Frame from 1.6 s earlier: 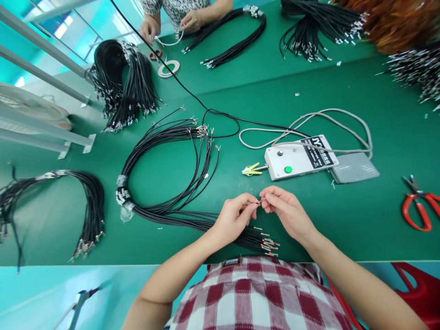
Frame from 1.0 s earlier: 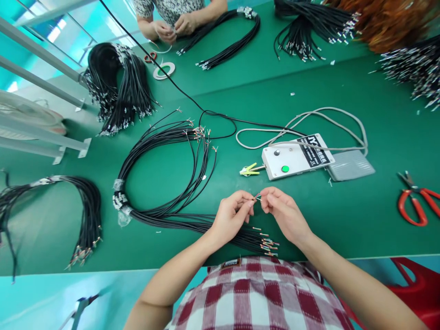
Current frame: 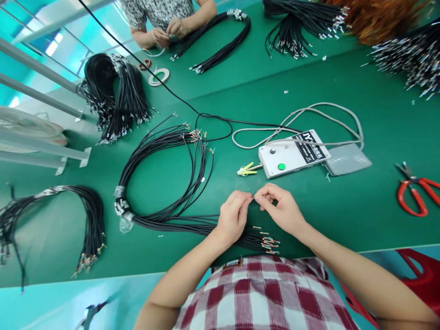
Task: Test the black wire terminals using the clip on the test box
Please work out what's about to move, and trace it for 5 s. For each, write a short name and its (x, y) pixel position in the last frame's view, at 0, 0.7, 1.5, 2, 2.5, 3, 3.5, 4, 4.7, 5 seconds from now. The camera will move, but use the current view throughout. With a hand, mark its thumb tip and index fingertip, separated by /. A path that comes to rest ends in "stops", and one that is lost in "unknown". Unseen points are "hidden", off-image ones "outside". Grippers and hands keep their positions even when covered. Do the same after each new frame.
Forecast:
black wire with stripped ends: (206, 215) (194, 217) (193, 215) (193, 201) (189, 204) (189, 166) hidden hidden hidden hidden
black wire with stripped ends: hidden hidden hidden hidden hidden hidden (188, 229) (187, 220) (193, 220) (193, 219)
left hand: (250, 201)/(255, 201) (236, 180)/(239, 185) (234, 172)/(235, 177) (234, 173)/(235, 178) (228, 175)/(229, 180) (174, 140)/(168, 141) (232, 237)/(235, 237) (235, 217)/(232, 216) (244, 204)/(248, 211) (242, 203)/(244, 206)
right hand: (255, 196)/(257, 202) (247, 181)/(247, 170) (252, 166)/(253, 170) (277, 170)/(271, 163) (287, 179)/(285, 179) (273, 198)/(267, 193) (270, 199)/(264, 194) (266, 206)/(259, 205) (247, 192)/(245, 193) (244, 198)/(245, 199)

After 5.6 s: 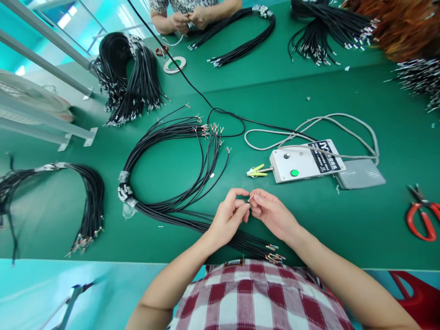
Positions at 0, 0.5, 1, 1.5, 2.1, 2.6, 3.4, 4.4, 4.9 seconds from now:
black wire with stripped ends: (201, 214) (201, 213) (202, 214) (203, 211) (202, 208) (198, 204) (200, 203) (189, 202) (200, 162)
left hand: (249, 203)/(248, 196) (248, 202)/(248, 195) (258, 205)/(257, 199) (250, 199)/(253, 202) (249, 188)/(251, 193) (243, 172)/(242, 175) (244, 172)/(244, 176) (233, 172)/(229, 170) (192, 143)/(186, 141)
right hand: (254, 195)/(252, 198) (252, 196)/(249, 199) (250, 204)/(254, 205) (259, 199)/(258, 203) (256, 190)/(258, 187) (264, 166)/(263, 172) (305, 185)/(299, 184) (272, 207)/(265, 205) (278, 206)/(273, 202)

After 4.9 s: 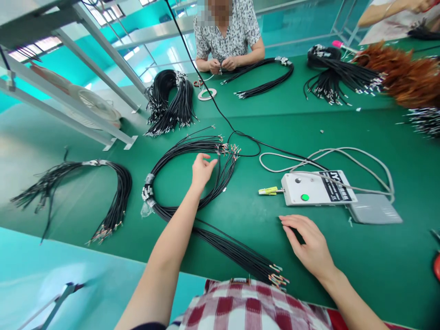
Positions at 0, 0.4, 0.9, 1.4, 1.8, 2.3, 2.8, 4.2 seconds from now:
black wire with stripped ends: hidden (215, 229) (219, 220) (219, 223) (219, 222) (221, 223) (218, 225) (208, 220)
left hand: (214, 159)/(209, 157) (260, 253)/(260, 256) (273, 230)/(277, 231) (267, 220)/(271, 225) (266, 218)/(270, 222) (275, 228)/(281, 218) (267, 223)/(270, 229) (255, 191)/(256, 195)
right hand: (287, 229)/(282, 224) (286, 226)/(282, 222) (285, 224)/(281, 223) (281, 212)/(278, 218) (280, 216)/(276, 220) (272, 221)/(273, 224) (274, 222)/(273, 226) (275, 189)/(274, 193)

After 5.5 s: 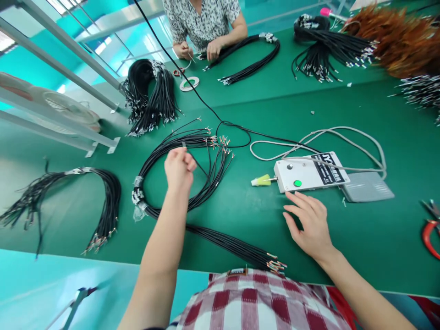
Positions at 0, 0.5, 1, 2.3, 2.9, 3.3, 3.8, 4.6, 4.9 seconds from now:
black wire with stripped ends: hidden (204, 227) (209, 224) (208, 223) (211, 223) (209, 223) (207, 200) (206, 218) (204, 218)
left hand: (185, 147)/(186, 151) (248, 250)/(251, 253) (262, 220)/(261, 219) (255, 209)/(256, 205) (259, 213)/(264, 216) (257, 203)/(257, 208) (249, 182)/(247, 186) stops
right hand: (287, 211)/(285, 208) (285, 213)/(281, 209) (274, 214)/(269, 213) (257, 208)/(259, 210) (265, 210)/(264, 214) (262, 207)/(264, 206) (268, 178)/(266, 182) (299, 193)/(295, 190) (300, 199)/(297, 199)

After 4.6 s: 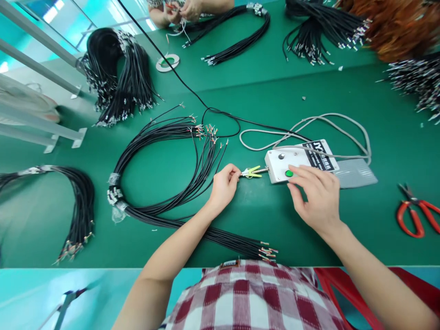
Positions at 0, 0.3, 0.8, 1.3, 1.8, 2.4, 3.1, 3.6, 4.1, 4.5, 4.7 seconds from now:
black wire with stripped ends: (194, 214) (192, 215) (191, 170) hidden hidden hidden hidden hidden hidden hidden hidden
black wire with stripped ends: hidden hidden hidden (193, 226) (192, 218) (194, 219) (197, 220) stops
left hand: (240, 173)/(239, 176) (237, 173)/(237, 177) (174, 138)/(176, 141) (244, 250)/(244, 252) (251, 221)/(251, 221) (253, 202)/(254, 209) (251, 203)/(253, 206) (250, 203)/(252, 207) (249, 203)/(251, 208) (260, 207)/(260, 201) (253, 202)/(254, 203)
right hand: (290, 183)/(286, 180) (291, 188)/(288, 188) (277, 205)/(273, 205) (273, 205)/(268, 202) (271, 208)/(265, 204) (265, 199)/(260, 198) (261, 202)/(260, 201) (257, 201)/(256, 204) (254, 198)/(253, 202) (253, 204)/(255, 207) (254, 203)/(257, 208)

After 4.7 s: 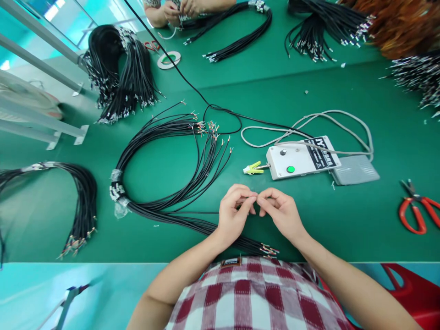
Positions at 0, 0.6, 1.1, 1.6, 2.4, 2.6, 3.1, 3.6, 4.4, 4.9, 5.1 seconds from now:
black wire with stripped ends: (201, 212) (198, 210) (202, 209) (203, 211) (203, 208) (195, 199) (198, 196) (199, 196) (180, 208) (213, 179) hidden
left hand: (255, 198)/(256, 199) (252, 192)/(251, 198) (261, 203)/(264, 193) (254, 201)/(260, 201) (248, 189)/(252, 192) (237, 175)/(241, 178) (239, 169)/(243, 173) (239, 170)/(243, 173) (225, 161)/(226, 164) (211, 166)/(196, 147) (203, 185)/(199, 168)
right hand: (256, 198)/(260, 204) (251, 201)/(253, 192) (254, 196)/(256, 201) (260, 198)/(260, 203) (256, 189)/(260, 191) (258, 172)/(256, 164) (261, 162)/(261, 170) (281, 169)/(277, 159) (298, 196)/(289, 194) (284, 205)/(277, 205) (282, 204)/(275, 203)

